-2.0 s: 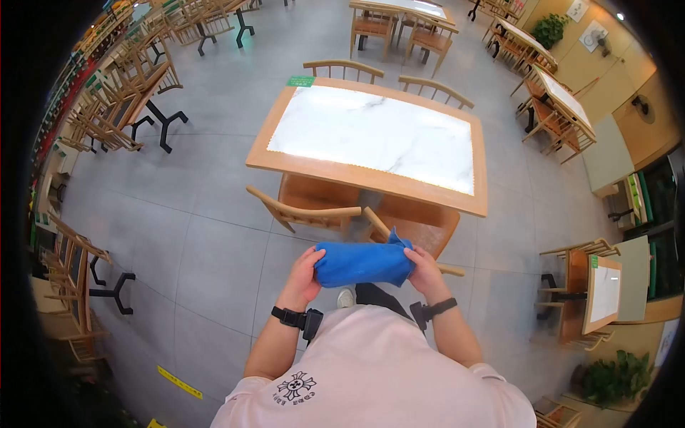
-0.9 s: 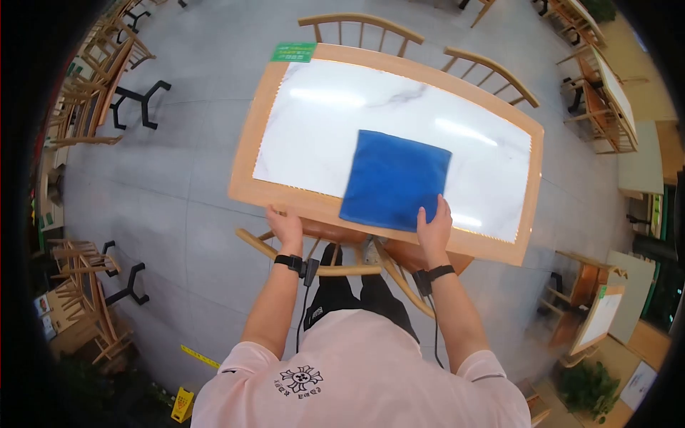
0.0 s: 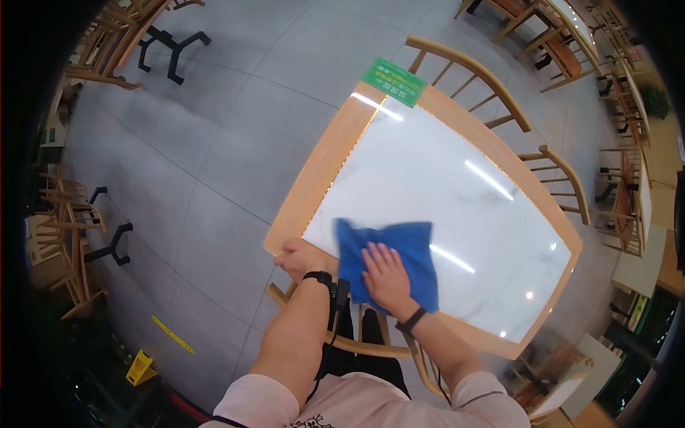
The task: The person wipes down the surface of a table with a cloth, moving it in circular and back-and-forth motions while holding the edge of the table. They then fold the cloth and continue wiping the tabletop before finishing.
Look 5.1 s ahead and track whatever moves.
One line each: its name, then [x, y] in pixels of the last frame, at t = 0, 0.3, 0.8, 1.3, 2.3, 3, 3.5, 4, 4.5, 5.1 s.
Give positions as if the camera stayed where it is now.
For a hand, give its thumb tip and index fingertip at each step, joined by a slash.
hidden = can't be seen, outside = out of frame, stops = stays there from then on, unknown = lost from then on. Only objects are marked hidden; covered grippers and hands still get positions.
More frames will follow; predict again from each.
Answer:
blue cleaning cloth: [387, 264] [371, 165] [516, 234] [446, 204] [530, 310] [456, 190] [560, 255] [518, 332] [529, 308] [426, 241]
left hand: [284, 245]/[289, 257] [284, 245]/[290, 258] [284, 245]/[289, 257] [284, 245]/[290, 257] [352, 236]/[324, 230] [351, 235]/[325, 229] [346, 231]/[321, 227] [353, 232]/[324, 227] [357, 236]/[329, 231] [357, 236]/[330, 230]
right hand: [368, 272]/[366, 249] [360, 154]/[362, 129] [523, 222]/[537, 222] [419, 195]/[438, 172] [537, 305]/[546, 307] [432, 193]/[438, 165] [566, 251]/[575, 251] [520, 332]/[531, 333] [536, 294]/[547, 295] [392, 247]/[398, 222]

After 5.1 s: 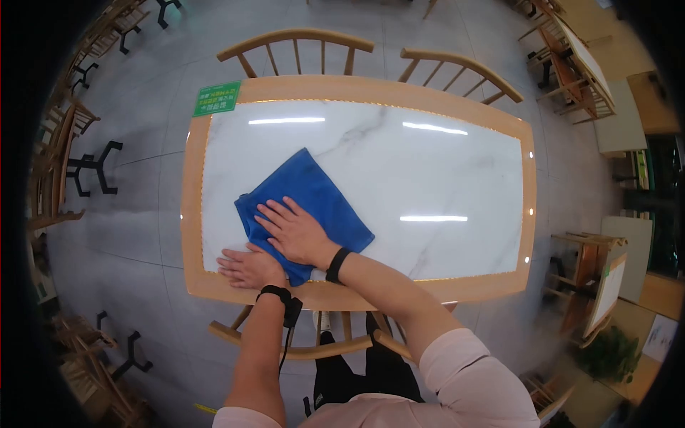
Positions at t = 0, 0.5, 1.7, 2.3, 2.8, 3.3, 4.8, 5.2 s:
blue cleaning cloth: [303, 216] [493, 204] [300, 175] [511, 248] [335, 232] [220, 264] [248, 184] [236, 207]
left hand: [248, 245]/[222, 251] [246, 245]/[222, 252] [250, 246]/[223, 252] [249, 245]/[223, 252] [252, 268]/[225, 261] [195, 302]/[194, 301] [215, 279]/[212, 294] [214, 279]/[214, 295]
right hand: [270, 239]/[260, 213] [498, 196]/[508, 185] [292, 186]/[285, 157] [508, 241]/[523, 240] [308, 228]/[322, 200] [209, 285]/[201, 258] [222, 203]/[220, 173] [230, 220]/[225, 189]

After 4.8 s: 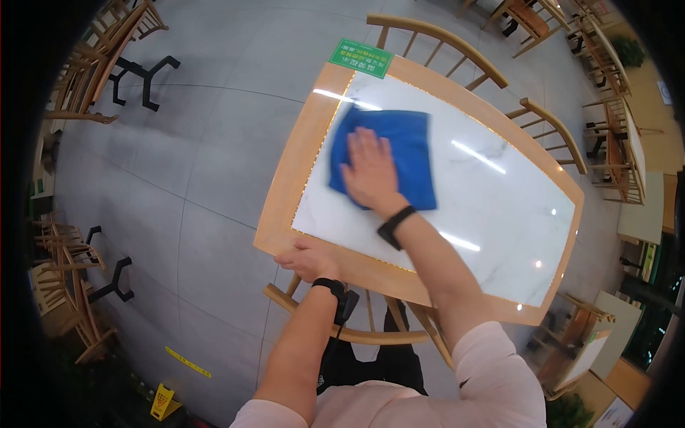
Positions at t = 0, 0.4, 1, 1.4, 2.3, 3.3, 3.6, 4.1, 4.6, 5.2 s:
blue cleaning cloth: [383, 158] [363, 175] [554, 255] [536, 201] [415, 116] [553, 233] [481, 167] [348, 135] [538, 227] [549, 245]
left hand: [296, 241]/[282, 255] [294, 240]/[282, 257] [287, 235]/[271, 249] [290, 240]/[281, 256] [291, 239]/[285, 253] [277, 245]/[270, 255] [292, 243]/[276, 258] stops
right hand: [344, 165]/[354, 134] [353, 186]/[358, 153] [550, 251]/[561, 251] [522, 179]/[538, 177] [403, 119]/[411, 97] [542, 227]/[554, 224] [457, 176]/[468, 150] [319, 158]/[320, 127] [525, 231]/[543, 223] [535, 233]/[550, 224]

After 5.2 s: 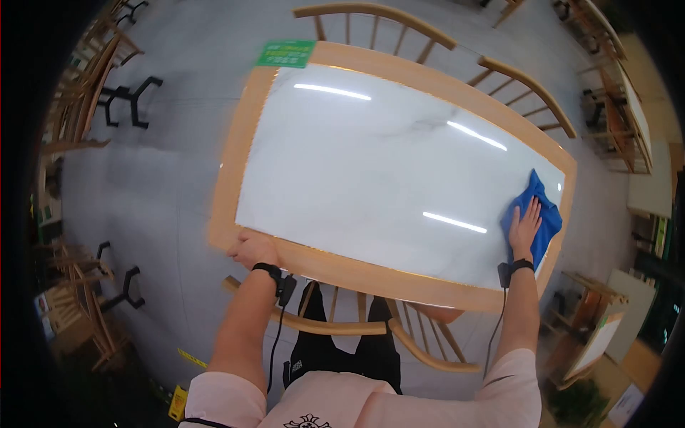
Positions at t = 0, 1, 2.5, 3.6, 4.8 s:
blue cleaning cloth: [532, 223] [342, 171] [263, 153] [532, 275] [238, 215]
left hand: [239, 237]/[231, 254] [240, 234]/[235, 249] [244, 236]/[233, 252] [237, 233]/[231, 249] [224, 278]/[231, 271]
right hand: [514, 210]/[532, 198] [335, 189]/[334, 155] [239, 182]/[236, 152] [528, 271]/[543, 268] [220, 247]/[210, 220]

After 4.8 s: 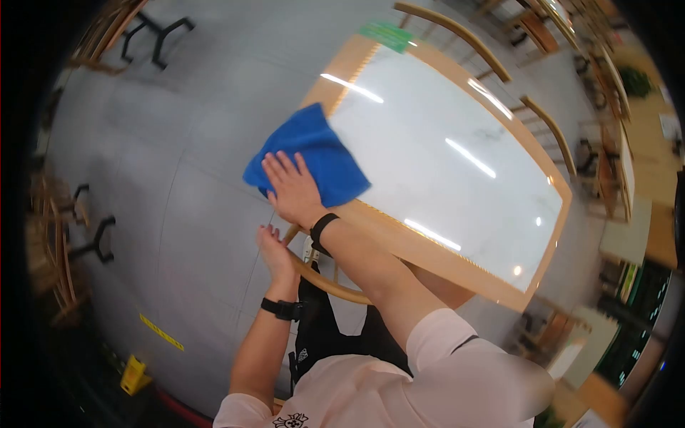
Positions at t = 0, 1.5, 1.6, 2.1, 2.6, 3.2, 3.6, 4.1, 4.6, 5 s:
blue cleaning cloth: [306, 160] [456, 126] [412, 103] [383, 73] [542, 181] [540, 226] [463, 110] [364, 99] [513, 171] [540, 251]
left hand: [263, 227]/[265, 223] [337, 186]/[303, 197] [337, 187]/[304, 197] [335, 186]/[304, 196] [331, 181]/[302, 196] [335, 184]/[304, 197] [339, 187]/[303, 196] [337, 185]/[306, 196] stops
right hand: [272, 190]/[271, 158] [431, 124]/[441, 103] [378, 108]/[383, 83] [376, 75]/[375, 54] [542, 177]/[551, 170] [534, 209]/[545, 211] [440, 100]/[454, 86] [351, 123]/[344, 96] [509, 183]/[519, 164] [533, 251]/[544, 247]

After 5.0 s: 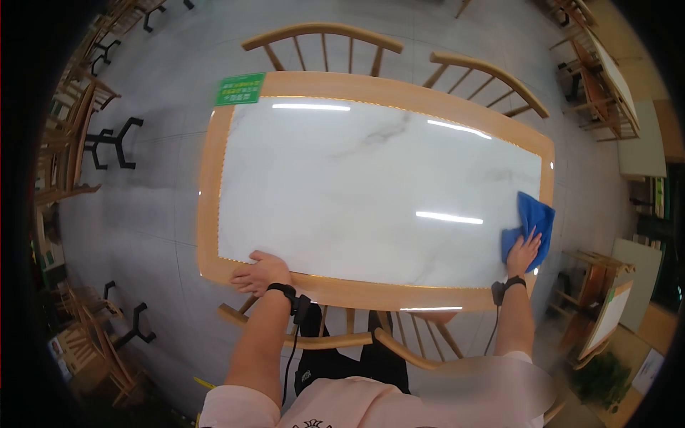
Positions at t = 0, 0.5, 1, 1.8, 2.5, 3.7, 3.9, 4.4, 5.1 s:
blue cleaning cloth: [530, 232] [362, 167] [226, 184] [518, 220] [385, 196] [521, 229] [524, 260] [364, 228] [231, 263]
left hand: [250, 256]/[232, 276] [256, 256]/[232, 275] [257, 256]/[234, 274] [250, 256]/[231, 276] [255, 256]/[231, 275] [249, 255]/[235, 276] [246, 259]/[229, 279] [256, 257]/[234, 274] [220, 308]/[242, 317]
right hand: [521, 235]/[534, 225] [342, 194]/[338, 166] [226, 218]/[209, 199] [510, 233]/[520, 213] [361, 223]/[371, 195] [511, 245]/[527, 231] [511, 268]/[525, 261] [347, 258]/[346, 235] [249, 293]/[229, 276]

